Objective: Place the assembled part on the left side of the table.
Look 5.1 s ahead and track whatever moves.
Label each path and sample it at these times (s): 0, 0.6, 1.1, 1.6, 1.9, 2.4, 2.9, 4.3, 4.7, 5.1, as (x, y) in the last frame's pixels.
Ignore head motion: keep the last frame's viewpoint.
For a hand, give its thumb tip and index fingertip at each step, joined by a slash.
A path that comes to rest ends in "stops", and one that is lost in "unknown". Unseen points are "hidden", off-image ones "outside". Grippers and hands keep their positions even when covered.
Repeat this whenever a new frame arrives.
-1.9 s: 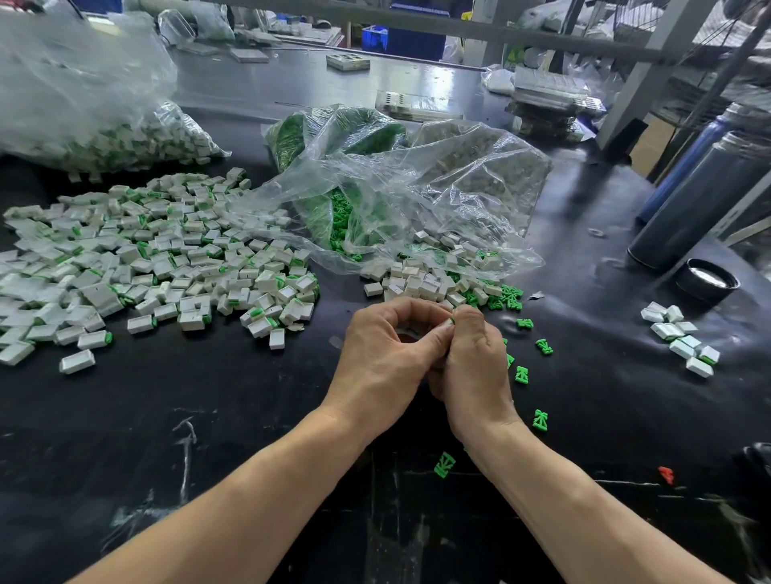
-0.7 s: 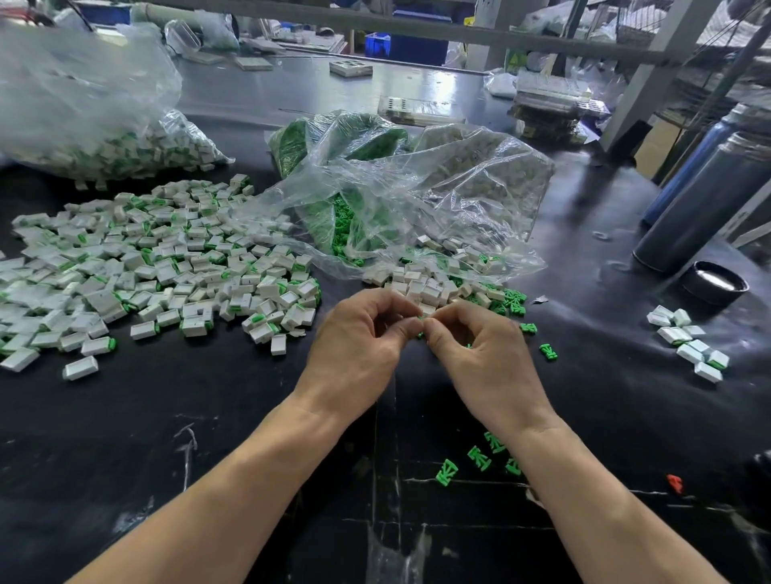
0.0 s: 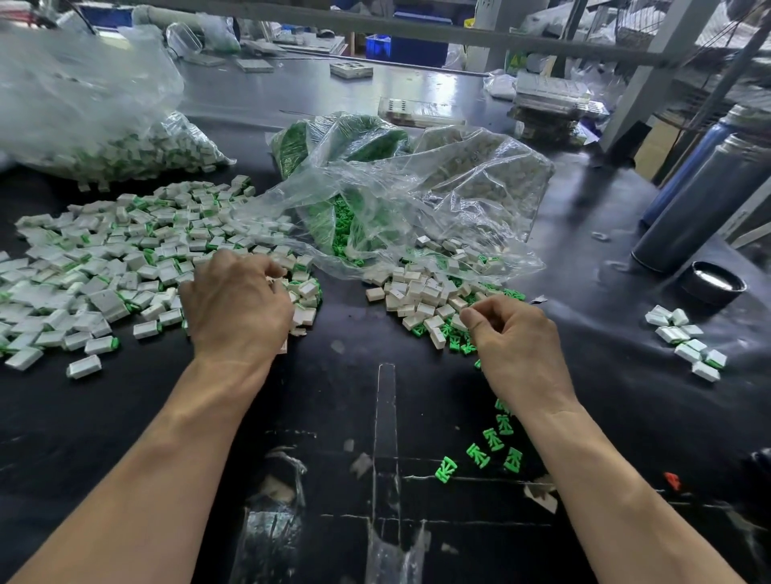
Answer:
white plastic housing: (437, 338) (437, 338) (440, 342) (421, 309) (417, 305) (420, 309) (421, 312) (431, 306) (436, 310) (442, 315)
green plastic clip: hidden hidden hidden hidden hidden (431, 301) (428, 309) (436, 308) (442, 312) (447, 317)
left hand: (274, 279)/(277, 269) (415, 330)/(433, 307) (442, 348)/(437, 334) (424, 314)/(425, 303) (417, 306)/(420, 296) (425, 310)/(426, 299) (420, 311)/(422, 302) (426, 313)/(427, 308) (447, 328)/(446, 326) (441, 325)/(440, 321)
right hand: (464, 307)/(464, 321) (442, 339)/(459, 332) (449, 326)/(452, 331) (462, 295)/(460, 313) (455, 295)/(448, 301) (430, 309)/(432, 297) (433, 308)/(433, 307) (460, 281)/(412, 332) (450, 299)/(408, 317) (453, 288)/(408, 317)

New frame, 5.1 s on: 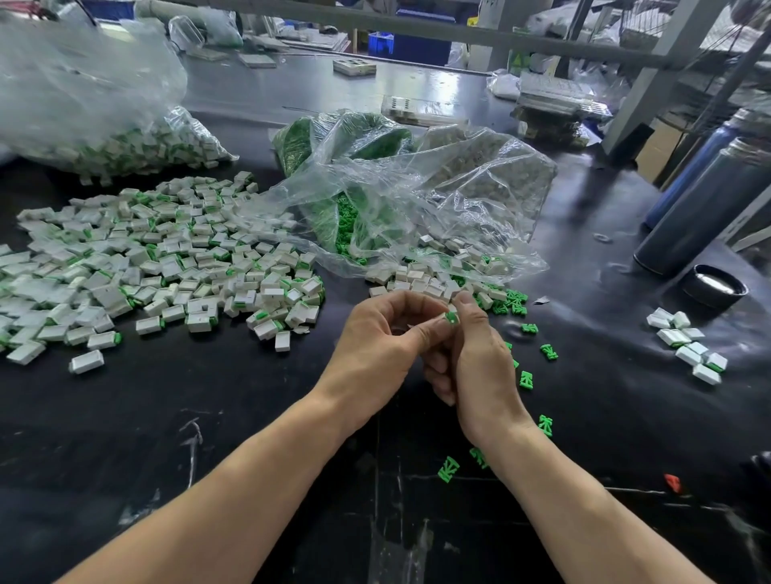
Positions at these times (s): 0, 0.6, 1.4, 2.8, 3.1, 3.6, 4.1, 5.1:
white plastic housing: (446, 314) (446, 320) (449, 323) (424, 308) hidden hidden hidden hidden
green plastic clip: (452, 317) (455, 320) hidden (430, 306) hidden hidden hidden hidden
white plastic housing: (431, 332) (431, 332) (431, 332) (431, 332) (431, 332) (431, 332) (430, 331) (414, 308)
left hand: (445, 324)/(444, 321) (453, 328)/(450, 326) (457, 327)/(453, 326) (427, 317)/(424, 304) (385, 308)/(384, 306) (299, 271)/(299, 261) (445, 333)/(435, 313) (426, 315)/(423, 306)
right hand: (457, 288)/(412, 316) (457, 295)/(416, 314) (458, 308)/(412, 319) (431, 306)/(430, 312) (442, 307)/(442, 316) (470, 307)/(460, 310) (440, 328)/(444, 314) (436, 304)/(435, 302)

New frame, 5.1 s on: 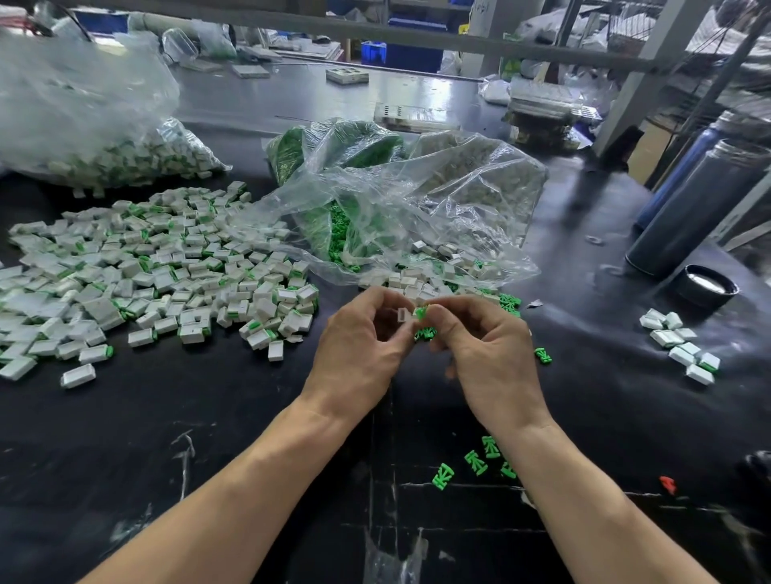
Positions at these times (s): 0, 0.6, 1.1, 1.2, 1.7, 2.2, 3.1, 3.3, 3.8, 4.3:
white plastic housing: (405, 315) (412, 315) (409, 324) (407, 327) (402, 333) (408, 331) (433, 316) (413, 313) (428, 327) (439, 324)
green plastic clip: (420, 313) (424, 313) (416, 327) (414, 329) (406, 331) (414, 328) (422, 318) (424, 315) (436, 326) hidden
left hand: (418, 322)/(415, 313) (420, 324)/(424, 321) (412, 334)/(415, 330) (407, 335)/(412, 334) (407, 340)/(409, 341) (406, 344)/(418, 345) (429, 325)/(435, 305) (410, 319)/(425, 306) (426, 332)/(427, 327) (439, 332)/(442, 333)
right hand: (428, 311)/(426, 308) (428, 311)/(427, 306) (419, 325)/(416, 321) (418, 327)/(415, 322) (414, 333)/(411, 328) (421, 331)/(415, 331) (443, 296)/(404, 329) (428, 303)/(398, 334) (439, 299)/(392, 334) (447, 308)/(399, 320)

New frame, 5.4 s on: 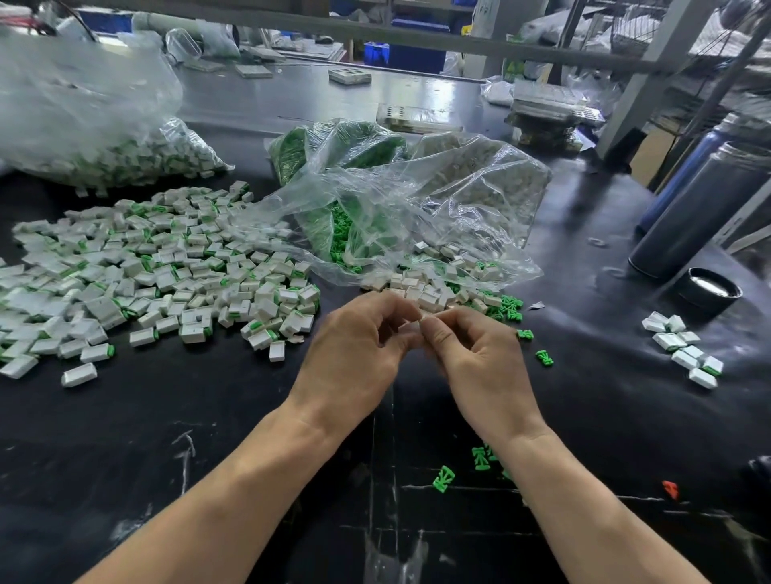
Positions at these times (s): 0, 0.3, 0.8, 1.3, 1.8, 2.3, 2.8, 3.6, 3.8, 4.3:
white plastic housing: hidden (410, 326) (403, 327) (395, 328) (401, 323) (409, 317) (411, 317) (405, 319) (405, 323) (408, 338)
green plastic clip: hidden (438, 344) (438, 344) (434, 334) (429, 323) (424, 311) (425, 313) (417, 322) (415, 327) (419, 342)
left hand: (424, 334)/(423, 321) (346, 321)/(350, 306) (375, 339)/(421, 307) (397, 330)/(399, 314) (404, 324)/(401, 316) (413, 330)/(414, 307) (421, 331)/(415, 309) (407, 331)/(412, 311) (402, 334)/(413, 314) (401, 350)/(417, 332)
right hand: (425, 318)/(419, 334) (447, 315)/(448, 335) (444, 332)/(440, 325) (423, 339)/(439, 339) (431, 331)/(437, 333) (434, 304)/(435, 314) (436, 304)/(436, 321) (423, 316)/(422, 335) (420, 323)/(420, 341) (420, 343)/(423, 356)

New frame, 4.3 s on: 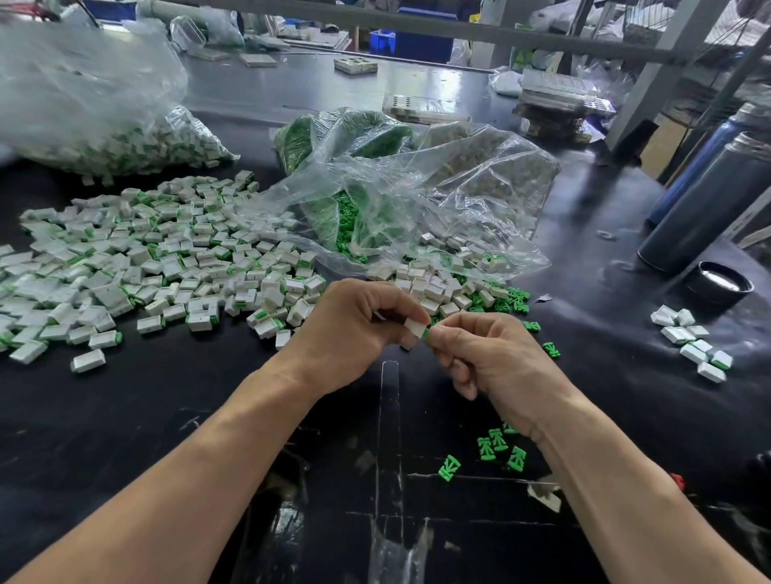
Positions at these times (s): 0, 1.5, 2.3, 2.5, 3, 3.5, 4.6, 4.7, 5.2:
white plastic housing: (414, 328) (437, 320) (430, 313) (428, 312) (423, 308) hidden hidden hidden hidden
green plastic clip: (426, 332) (444, 318) (437, 312) (435, 311) (431, 307) hidden hidden hidden hidden
left hand: (408, 339)/(424, 322) (437, 323)/(440, 326) (434, 325)/(440, 328) (434, 326)/(439, 330) (426, 314)/(430, 310) (385, 316)/(391, 313) (339, 313)/(344, 306) (350, 304)/(354, 304) (390, 312)/(394, 311)
right hand: (427, 333)/(430, 346) (452, 282)/(408, 330) (452, 303)/(400, 323) (449, 306)/(402, 324) (448, 286)/(424, 329) (429, 314)/(429, 328) (442, 309)/(450, 294) (444, 309)/(449, 299) (435, 309)/(449, 303)

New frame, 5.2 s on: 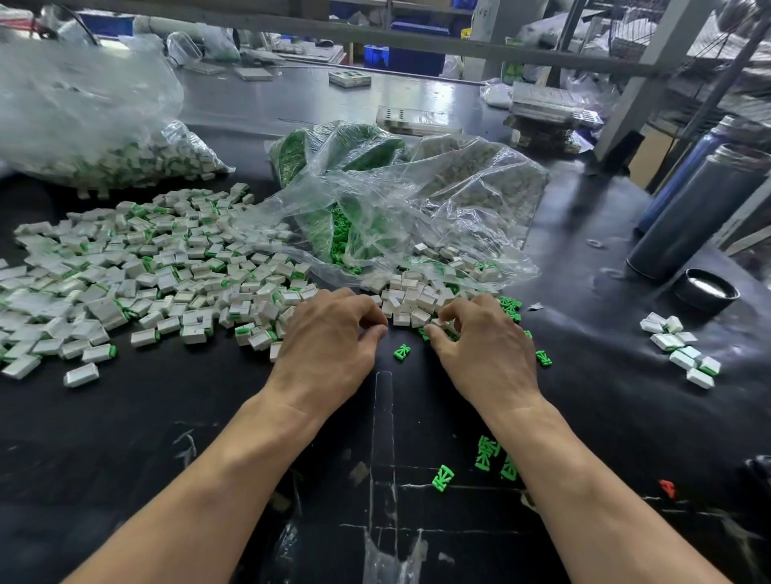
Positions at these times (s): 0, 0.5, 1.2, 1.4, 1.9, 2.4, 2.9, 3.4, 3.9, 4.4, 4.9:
white plastic housing: (375, 301) (395, 316) (385, 304) (386, 308) (398, 314) (402, 318) (405, 319) (405, 326) (412, 311) (431, 322) hidden
green plastic clip: (402, 352) (402, 352) (407, 332) (408, 327) (412, 311) (413, 319) (411, 320) (410, 328) (418, 311) (436, 322) hidden
left hand: (383, 323)/(387, 321) (412, 325)/(405, 306) (395, 317)/(388, 299) (399, 321)/(387, 305) (405, 325)/(399, 310) (408, 323)/(410, 309) (406, 324)/(405, 319) (407, 338)/(408, 328) (413, 318)/(410, 311) (430, 330)/(431, 331) (432, 329)/(431, 331)
right hand: (428, 319)/(442, 313) (407, 310)/(400, 320) (404, 328)/(405, 332) (419, 318)/(414, 320) (411, 319)/(411, 302) (416, 319)/(412, 306) (416, 322)/(413, 322) (414, 331)/(412, 330) (447, 293)/(413, 325) (443, 292)/(402, 340) (439, 299)/(390, 322)

